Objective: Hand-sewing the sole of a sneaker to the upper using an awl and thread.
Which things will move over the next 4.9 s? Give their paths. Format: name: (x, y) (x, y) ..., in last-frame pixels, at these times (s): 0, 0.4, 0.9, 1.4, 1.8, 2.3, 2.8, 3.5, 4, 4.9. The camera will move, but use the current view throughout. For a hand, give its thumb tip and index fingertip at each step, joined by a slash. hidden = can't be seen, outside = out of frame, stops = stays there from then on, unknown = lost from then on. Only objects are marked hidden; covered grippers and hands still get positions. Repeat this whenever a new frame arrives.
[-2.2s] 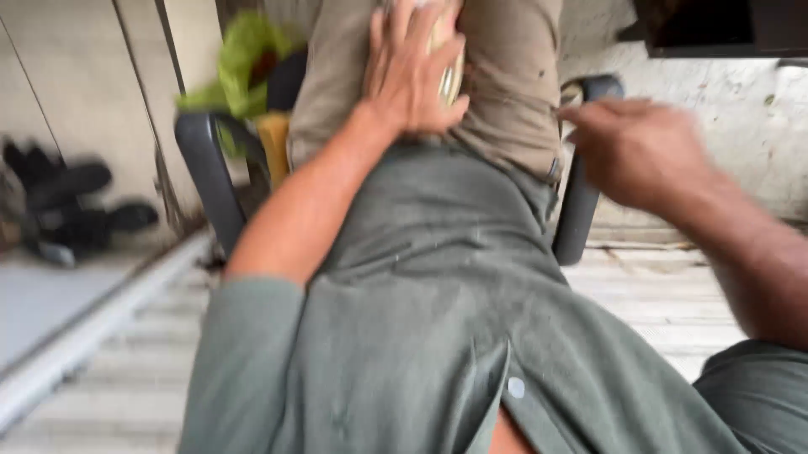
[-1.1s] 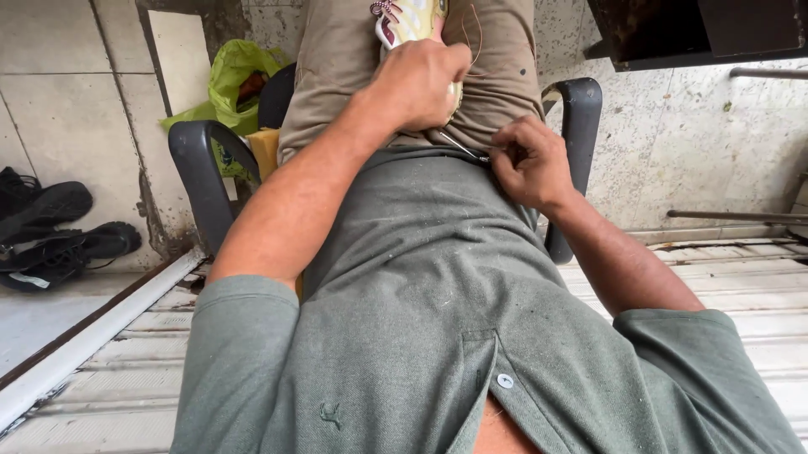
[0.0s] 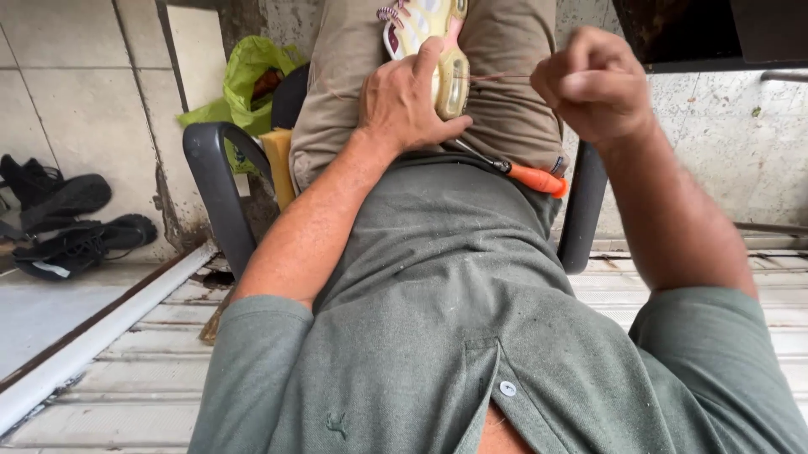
yellow and white sneaker: (432, 30) (436, 29) (432, 23) (421, 52) (421, 52) (425, 46) (425, 54) (421, 54) (429, 46) (430, 50)
orange-handled awl: (515, 170) (515, 170) (515, 170) (515, 170) (515, 170) (515, 170) (515, 170) (515, 170) (503, 158) (517, 128)
thin brown sewing thread: (499, 78) (494, 87) (489, 80) (506, 80) (494, 69) (377, 101) (353, 119) (340, 128) (388, 114) (483, 88)
left hand: (469, 120)/(438, 47) (469, 116)/(436, 50) (466, 123)/(440, 46) (310, 52)/(292, 37) (193, 24)/outside (368, 99)/(367, 127) (295, 120)/(296, 153) (244, 154)/(251, 190) (450, 116)/(397, 44) (461, 130)/(420, 58)
right hand: (564, 87)/(584, 85) (598, 121)/(591, 123) (528, 73)/(513, 66) (579, 96)/(577, 94) (635, 70)/(663, 31) (444, 121)/(482, 82) (448, 129)/(488, 110) (446, 131)/(479, 100) (506, 176)/(519, 156) (519, 152)/(511, 123)

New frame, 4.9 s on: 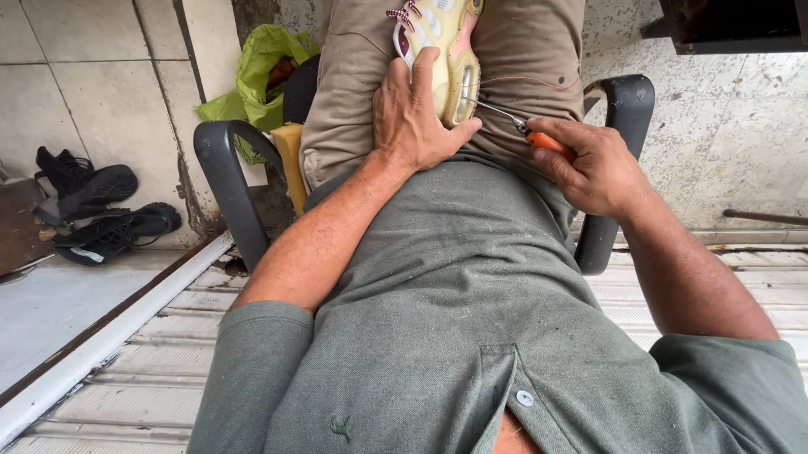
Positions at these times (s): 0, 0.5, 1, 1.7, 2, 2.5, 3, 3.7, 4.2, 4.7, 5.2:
yellow and white sneaker: (444, 43) (443, 44) (446, 50) (445, 54) (445, 53) (446, 55) (447, 81) (437, 94) (441, 63) (444, 73) (448, 67)
orange-handled awl: (533, 132) (529, 134) (523, 127) (512, 119) (506, 117) (496, 115) (523, 157) (509, 149) (517, 135) (522, 138) (533, 140)
left hand: (477, 127)/(434, 52) (478, 124)/(433, 51) (477, 124)/(435, 54) (474, 126)/(432, 55) (473, 126)/(431, 55) (470, 122)/(430, 53) (461, 166)/(430, 78) (423, 134)/(429, 103) (430, 133)/(434, 114) (430, 130)/(442, 107) (432, 123)/(444, 100)
right hand: (536, 153)/(530, 121) (539, 146)/(530, 120) (544, 130)/(529, 114) (537, 121)/(518, 105) (529, 118)/(513, 111) (519, 127)/(497, 101) (543, 167)/(523, 139) (531, 162)/(513, 146) (527, 166)/(522, 154) (532, 154)/(509, 144) (529, 149)/(510, 142)

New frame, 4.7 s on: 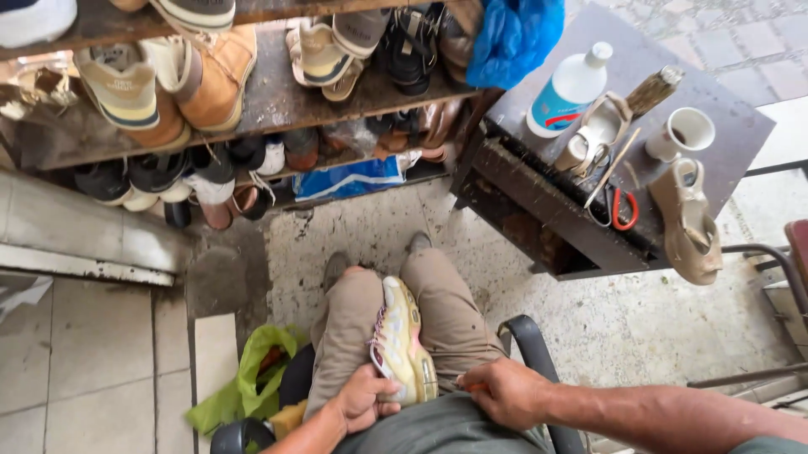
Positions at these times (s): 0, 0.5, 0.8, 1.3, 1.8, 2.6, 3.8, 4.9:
yellow and white sneaker: (401, 343) (403, 338) (402, 337) (401, 337) (401, 340) (401, 338) (384, 285) (390, 288)
orange-handled awl: (462, 382) (471, 381) (463, 379) (462, 378) (464, 381) (455, 381) hidden (478, 294)
left hand: (401, 387)/(406, 367) (402, 381)/(406, 361) (402, 379)/(406, 360) (401, 380)/(407, 362) (401, 382)/(405, 362) (402, 383)/(406, 363) (386, 322)/(382, 302) (399, 310)/(371, 292)
right hand: (476, 390)/(460, 385) (474, 386)/(460, 383) (473, 388)/(457, 379) (468, 390)/(459, 387) (468, 389)/(458, 384) (459, 388)/(458, 391) (436, 326)/(437, 317) (421, 295)/(429, 297)

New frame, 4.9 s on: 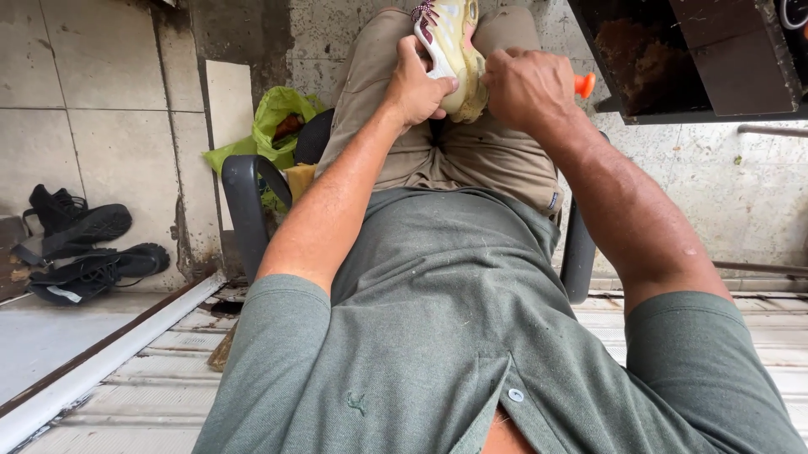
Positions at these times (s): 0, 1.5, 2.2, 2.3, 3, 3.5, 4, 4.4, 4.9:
yellow and white sneaker: (452, 48) (457, 52) (451, 47) (452, 48) (452, 41) (456, 33) (459, 52) (448, 53) (446, 32)
orange-handled awl: (562, 84) (575, 81) (570, 84) (570, 84) (575, 89) (578, 83) (479, 152) (497, 183) (497, 183)
left hand: (455, 80)/(426, 48) (474, 89)/(452, 93) (463, 106)/(438, 96) (464, 105)/(440, 90) (474, 121)/(438, 95) (493, 137)/(473, 47) (464, 138)/(459, 35) (402, 95)/(402, 55) (496, 104)/(467, 32)
right hand: (488, 68)/(496, 76) (502, 70)/(516, 78) (491, 69)/(510, 86) (496, 69)/(508, 85) (472, 108)/(511, 96) (477, 96)/(542, 96) (486, 180)/(489, 166) (516, 73)/(537, 58) (531, 51)/(525, 64)

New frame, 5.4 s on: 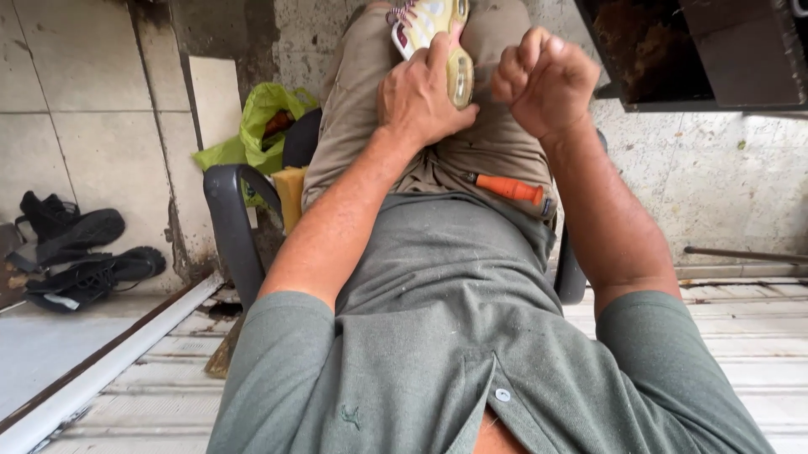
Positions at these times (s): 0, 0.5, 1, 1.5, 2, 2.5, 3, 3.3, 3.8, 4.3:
yellow and white sneaker: (434, 28) (437, 30) (437, 27) (422, 60) (422, 60) (422, 60) (422, 60) (422, 60) (427, 54) (436, 67)
orange-handled awl: (492, 184) (492, 184) (492, 184) (492, 184) (492, 184) (492, 184) (492, 184) (492, 184) (486, 187) (531, 162)
thin brown sewing thread: (484, 78) (493, 76) (498, 94) (480, 88) (509, 100) (471, 122) (463, 127) (292, 138) (462, 100) (462, 100)
left hand: (476, 112)/(447, 48) (471, 113)/(439, 53) (474, 113)/(437, 55) (401, 82)/(381, 49) (251, 99)/(234, 87) (171, 133)/(154, 126) (134, 174)/(109, 162) (133, 169)/(108, 154) (452, 121)/(387, 49) (462, 147)/(427, 81)
right hand: (550, 50)/(531, 68) (522, 139)/(521, 134) (522, 100)/(566, 123) (507, 71)/(522, 70) (631, 104)/(651, 94) (568, 116)/(582, 114) (562, 107)/(570, 106) (607, 76)/(615, 68) (491, 200)/(492, 180) (537, 182)/(535, 160)

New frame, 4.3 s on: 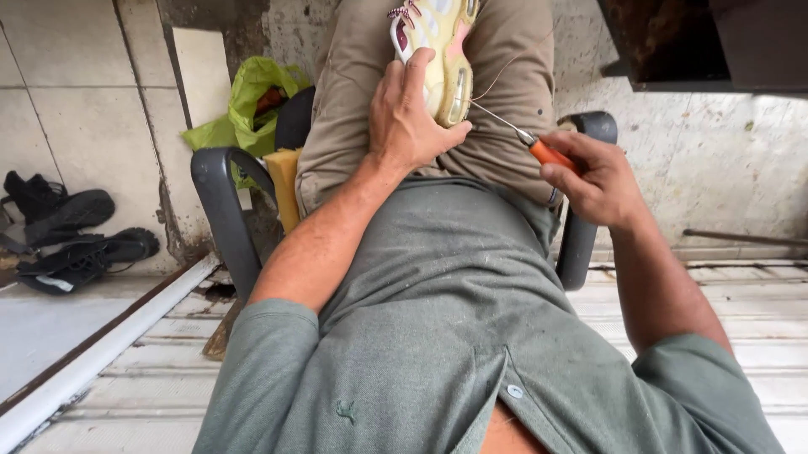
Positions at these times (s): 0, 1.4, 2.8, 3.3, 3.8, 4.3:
yellow and white sneaker: (439, 40) (437, 49) (439, 66) (431, 115) (427, 118) (432, 96)
orange-handled awl: (538, 146) (517, 139) (495, 148) (496, 179) (489, 173) (488, 169)
left hand: (465, 128)/(429, 57) (461, 128)/(426, 61) (456, 148)/(426, 81) (412, 156)/(406, 106) (416, 153)/(399, 123) (412, 149)/(406, 115)
right hand: (543, 167)/(542, 143) (525, 150)/(517, 128) (505, 159)/(493, 142) (512, 195)/(498, 173) (507, 191)/(493, 172) (498, 196)/(493, 182)

